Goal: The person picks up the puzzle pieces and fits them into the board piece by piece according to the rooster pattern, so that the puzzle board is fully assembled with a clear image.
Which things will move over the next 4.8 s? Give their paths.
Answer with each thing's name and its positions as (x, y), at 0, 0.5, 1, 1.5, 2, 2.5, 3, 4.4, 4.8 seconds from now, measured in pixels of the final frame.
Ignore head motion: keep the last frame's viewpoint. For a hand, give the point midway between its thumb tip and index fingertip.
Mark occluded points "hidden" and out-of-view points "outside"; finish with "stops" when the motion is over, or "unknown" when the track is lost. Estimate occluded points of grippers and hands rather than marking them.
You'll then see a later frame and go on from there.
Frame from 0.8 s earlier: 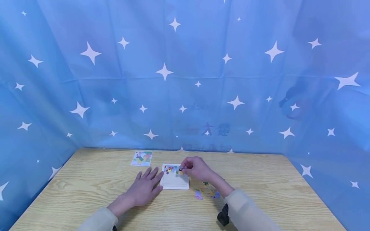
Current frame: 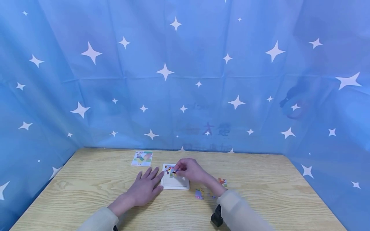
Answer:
right hand: (180, 173) (176, 173) (175, 174) (174, 174) (172, 175) (172, 175) (174, 175) (199, 168) (209, 175)

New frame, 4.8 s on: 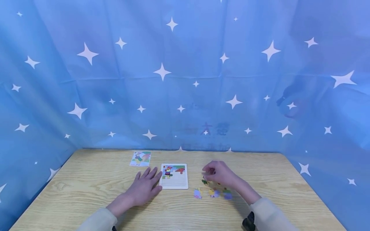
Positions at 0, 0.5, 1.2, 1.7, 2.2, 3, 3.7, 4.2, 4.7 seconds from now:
puzzle piece with green rooster wing: (205, 182) (205, 180) (206, 180) (205, 179) (202, 174) (188, 170) (178, 172) (174, 174) (173, 174)
right hand: (207, 175) (211, 179) (211, 180) (211, 180) (208, 174) (195, 171) (184, 172) (180, 173) (178, 171)

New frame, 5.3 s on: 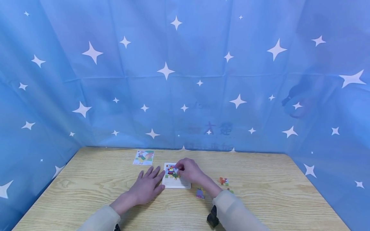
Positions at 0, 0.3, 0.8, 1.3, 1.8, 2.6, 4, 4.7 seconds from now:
right hand: (181, 171) (179, 173) (180, 175) (179, 175) (179, 176) (180, 174) (229, 182) (230, 180)

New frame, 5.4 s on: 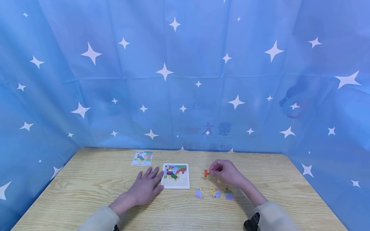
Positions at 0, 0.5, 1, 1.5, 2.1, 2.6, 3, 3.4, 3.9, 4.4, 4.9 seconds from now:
puzzle piece with orange rooster tail: (208, 173) (195, 173) (188, 174) (183, 174) stops
right hand: (215, 173) (202, 172) (195, 173) (191, 174) (190, 173) (190, 173) (189, 173) (189, 173) (187, 172) (185, 174) (184, 175)

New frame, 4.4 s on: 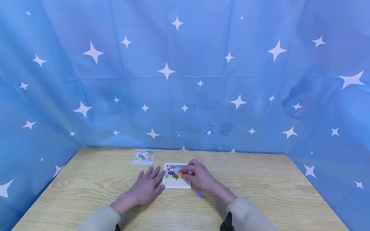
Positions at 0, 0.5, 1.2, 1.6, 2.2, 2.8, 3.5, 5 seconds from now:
right hand: (186, 174) (185, 175) (186, 175) (195, 175) (203, 190) (204, 194) (205, 194) (201, 189)

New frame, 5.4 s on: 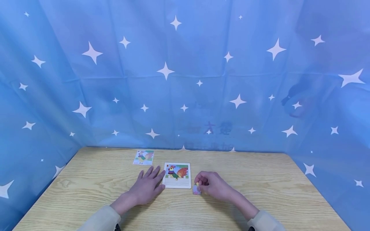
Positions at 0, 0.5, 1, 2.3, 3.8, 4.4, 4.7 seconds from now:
lavender and yellow corner puzzle piece: (197, 189) (194, 185) (184, 181) (169, 180) stops
right hand: (201, 187) (198, 181) (187, 177) (174, 177) stops

